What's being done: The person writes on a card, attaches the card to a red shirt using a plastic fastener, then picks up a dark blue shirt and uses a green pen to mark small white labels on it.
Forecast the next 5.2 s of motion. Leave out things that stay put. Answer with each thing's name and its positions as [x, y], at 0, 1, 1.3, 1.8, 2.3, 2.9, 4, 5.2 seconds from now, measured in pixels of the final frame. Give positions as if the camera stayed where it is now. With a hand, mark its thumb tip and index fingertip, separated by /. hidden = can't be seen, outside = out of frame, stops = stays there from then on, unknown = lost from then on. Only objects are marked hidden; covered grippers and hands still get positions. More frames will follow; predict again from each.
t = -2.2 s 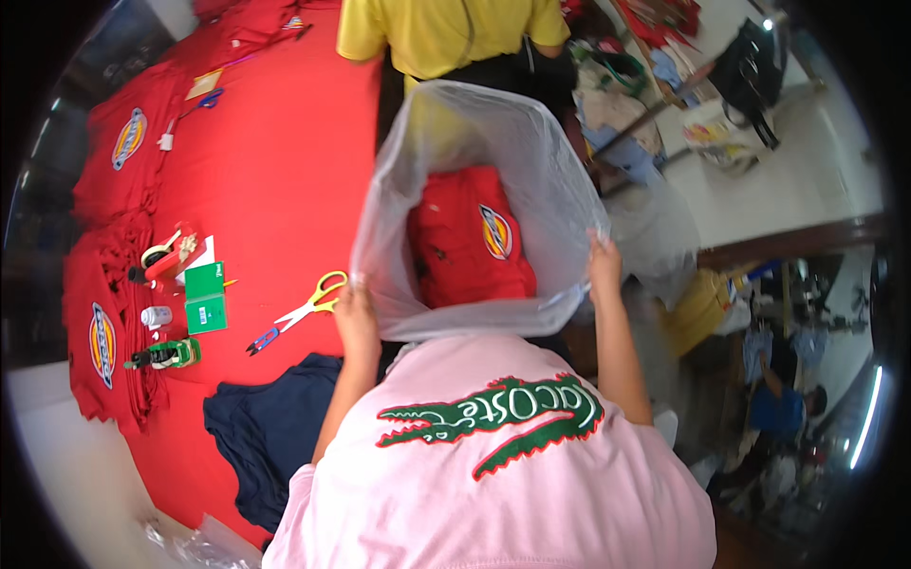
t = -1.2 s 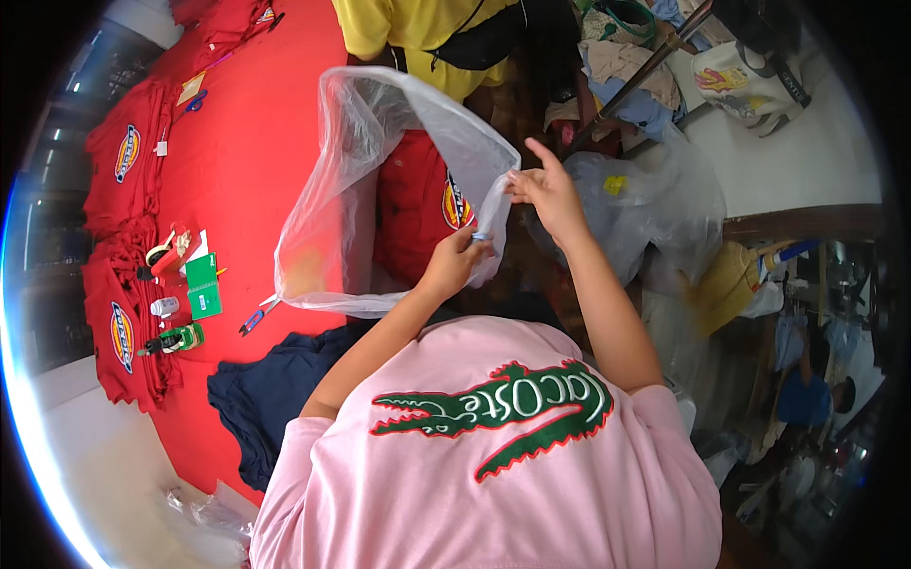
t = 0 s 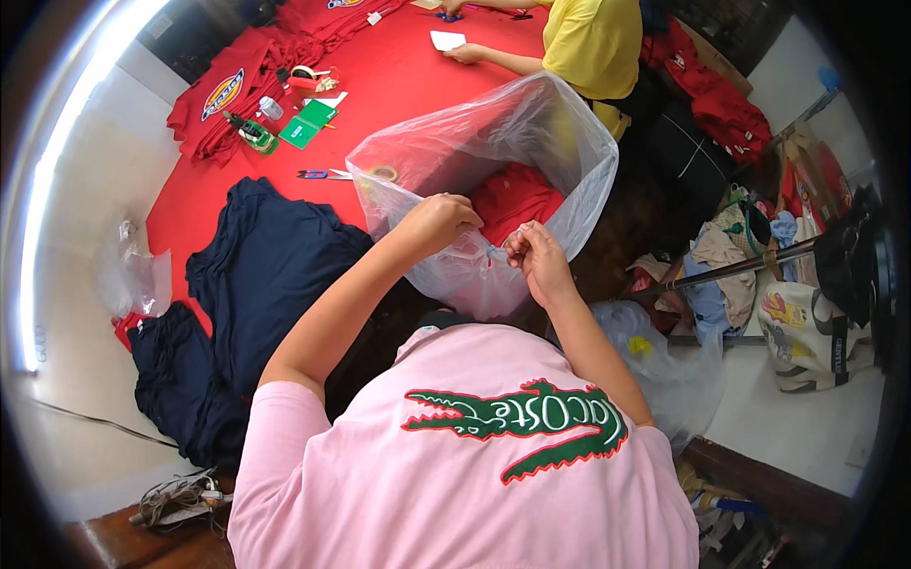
clear plastic bag of red shirts: [491, 192] [491, 192] [496, 190] [493, 187] [488, 185] [491, 195] [508, 200] [500, 195]
light blue tie strip: [495, 253] [510, 245] [503, 232] [511, 210] [501, 216] [506, 224] [526, 220] [503, 224]
left hand: [475, 231]/[480, 225] [473, 261]/[475, 266] [467, 262]/[475, 258] [405, 168]/[416, 168] [394, 173]/[399, 172] [399, 176]/[401, 172] [292, 108]/[291, 108] [387, 103]/[387, 106]

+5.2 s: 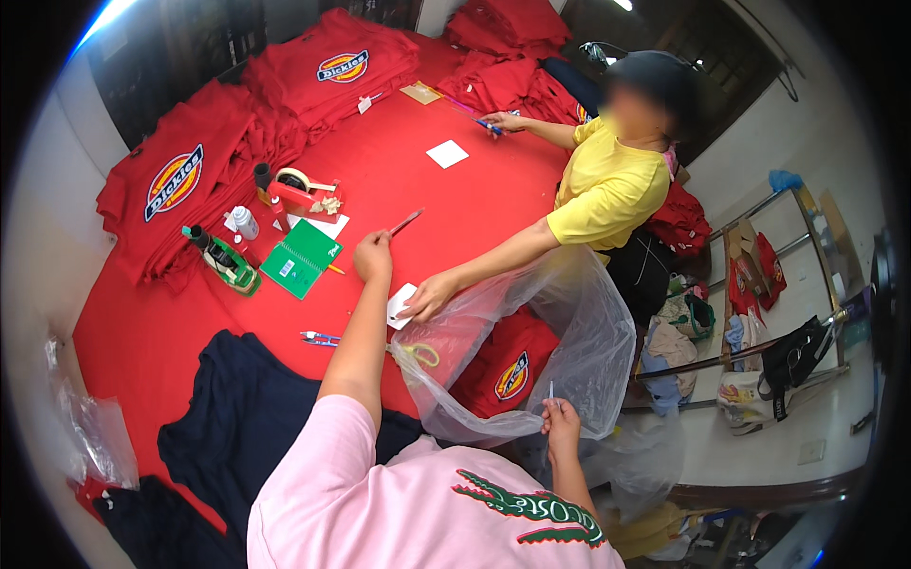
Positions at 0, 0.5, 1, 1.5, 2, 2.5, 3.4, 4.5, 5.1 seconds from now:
white card with a hole: [403, 304] [403, 304] [403, 304] [403, 304] [403, 304] [403, 304] [370, 257] stops
ballpoint pen: [404, 223] [418, 214] [418, 214] [418, 214] [417, 226] [355, 242] [387, 241] [385, 248] [392, 242]
light blue tie strip: [551, 394] [540, 399] [517, 388] [546, 412] hidden hidden hidden hidden hidden
left hand: [387, 232]/[382, 233] [168, 162]/[162, 105] [86, 359]/[46, 307] [410, 327]/[398, 304] [387, 285]/[378, 259] [391, 288]/[396, 309] [382, 297]/[376, 298] [379, 297]/[369, 306] [378, 296]/[368, 307]
right hand: [551, 400]/[544, 403] [538, 405]/[531, 407] [516, 394]/[510, 395] [471, 291]/[473, 275] [439, 234]/[443, 226] [402, 268]/[410, 272] [392, 246]/[401, 248] [380, 264]/[398, 270] [386, 255]/[405, 263]

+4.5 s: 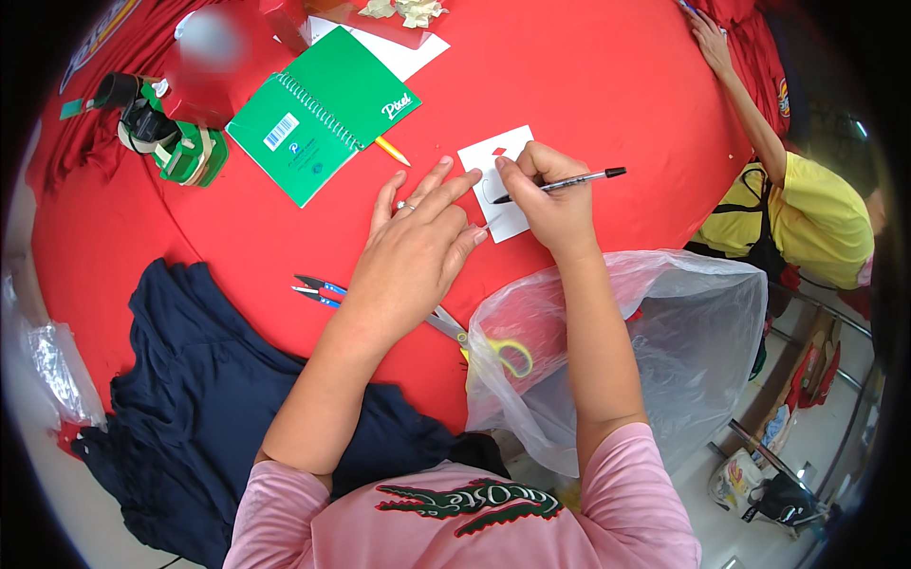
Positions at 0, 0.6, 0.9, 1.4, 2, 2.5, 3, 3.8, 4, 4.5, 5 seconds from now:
white card with a hole: [498, 182] [504, 182] [504, 181] [509, 181] [510, 184] [517, 192] [537, 206] [511, 176] [504, 171] [516, 217] [501, 409]
ballpoint pen: [561, 185] [585, 178] [590, 182] [603, 184] [606, 190] [642, 193] [720, 368] hidden hidden hidden hidden
left hand: [478, 235]/[451, 243] [477, 233]/[449, 244] [476, 233]/[448, 245] [478, 233]/[449, 244] [478, 235]/[450, 247] [482, 233]/[458, 234] [529, 278]/[507, 256] unknown
right hand: [497, 161]/[528, 189] [514, 150]/[546, 181] [524, 143]/[548, 176] [542, 143]/[564, 179] [557, 146]/[572, 184] [595, 132]/[593, 161] [609, 241]/[581, 255] [516, 208]/[586, 174] [493, 215]/[558, 191] [525, 264]/[559, 262] [675, 468]/[680, 459]

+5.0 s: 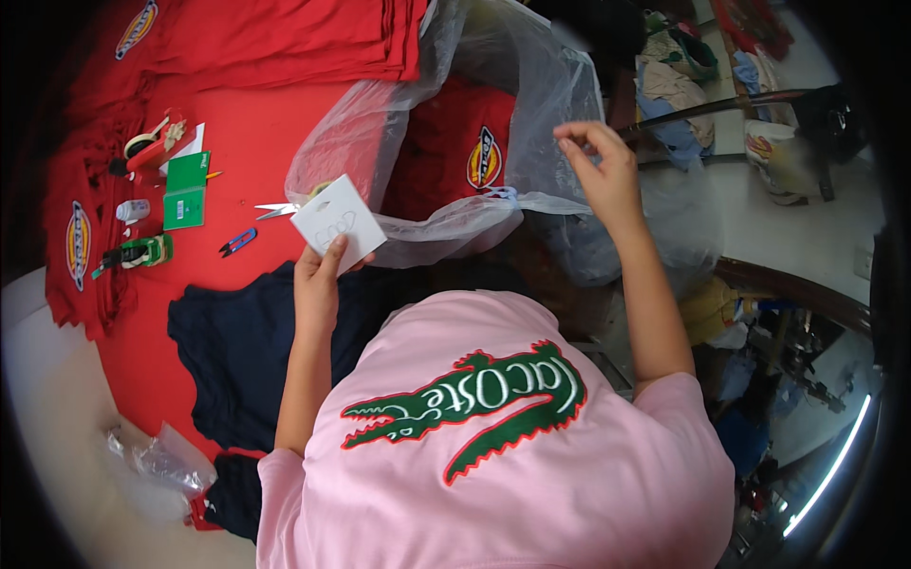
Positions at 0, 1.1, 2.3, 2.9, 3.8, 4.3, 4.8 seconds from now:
clear plastic bag of red shirts: [455, 149] [448, 133] [452, 136] [457, 138] [452, 129] stops
white card with a hole: [339, 225] [540, 231] [530, 232] [528, 228] [522, 210] [512, 227] [511, 232]
light blue tie strip: [501, 193] [501, 193] [515, 203] [519, 197] [526, 187] [523, 200] [535, 203]
left hand: [340, 234]/[349, 226] [519, 264]/[516, 242] [508, 216]/[518, 213] [509, 199]/[517, 198] [507, 173]/[511, 181] [507, 191]/[512, 187] [525, 203]/[527, 207]
right hand: [559, 142]/[554, 131] [560, 225]/[544, 220] [550, 225]/[538, 214] [534, 215]/[538, 213] [549, 197]/[554, 195] [544, 197]/[540, 194] [541, 204]/[540, 192]

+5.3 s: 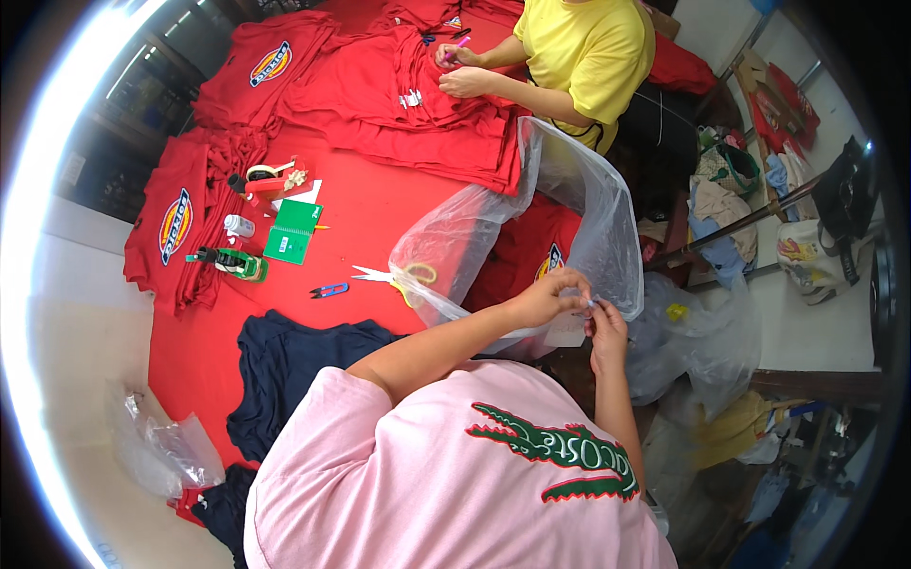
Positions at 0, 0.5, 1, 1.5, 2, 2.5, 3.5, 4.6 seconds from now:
white card with a hole: [565, 330] [573, 347] [577, 348] [569, 332] [579, 323] [585, 329] [586, 334] [578, 290]
light blue tie strip: [592, 302] [590, 313] [586, 311] [579, 300] [574, 305] [591, 296] [592, 306] [553, 297]
left hand: [585, 300]/[584, 298] [579, 330]/[587, 319] [586, 306]/[590, 308] [572, 279]/[573, 284] [569, 282]/[572, 282] [583, 304]/[598, 290] [586, 301]/[588, 305] [528, 284]/[523, 275]

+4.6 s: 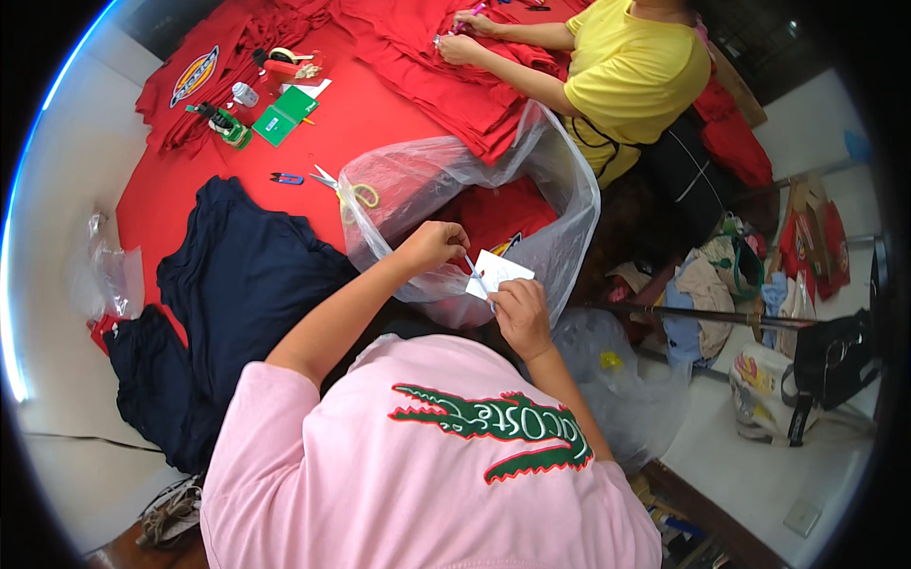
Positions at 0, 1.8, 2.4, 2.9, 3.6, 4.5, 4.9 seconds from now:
clear plastic bag of red shirts: [477, 213] [475, 260] stops
navy sleeveless shirt: [249, 284] [249, 284] [249, 284] [249, 284] [251, 275] [232, 275] [231, 284]
left hand: [461, 251]/[461, 240] [456, 318]/[457, 297] [248, 385]/[248, 377] [244, 318]/[228, 291] [202, 282]/[190, 264] [199, 281]/[187, 267] [173, 260]/[167, 255]
right hand: [504, 300]/[503, 294] [493, 309]/[495, 283] [320, 223]/[312, 208] [256, 260]/[233, 257] [241, 159]/[237, 159] [309, 230]/[315, 228] [323, 247]/[333, 251]

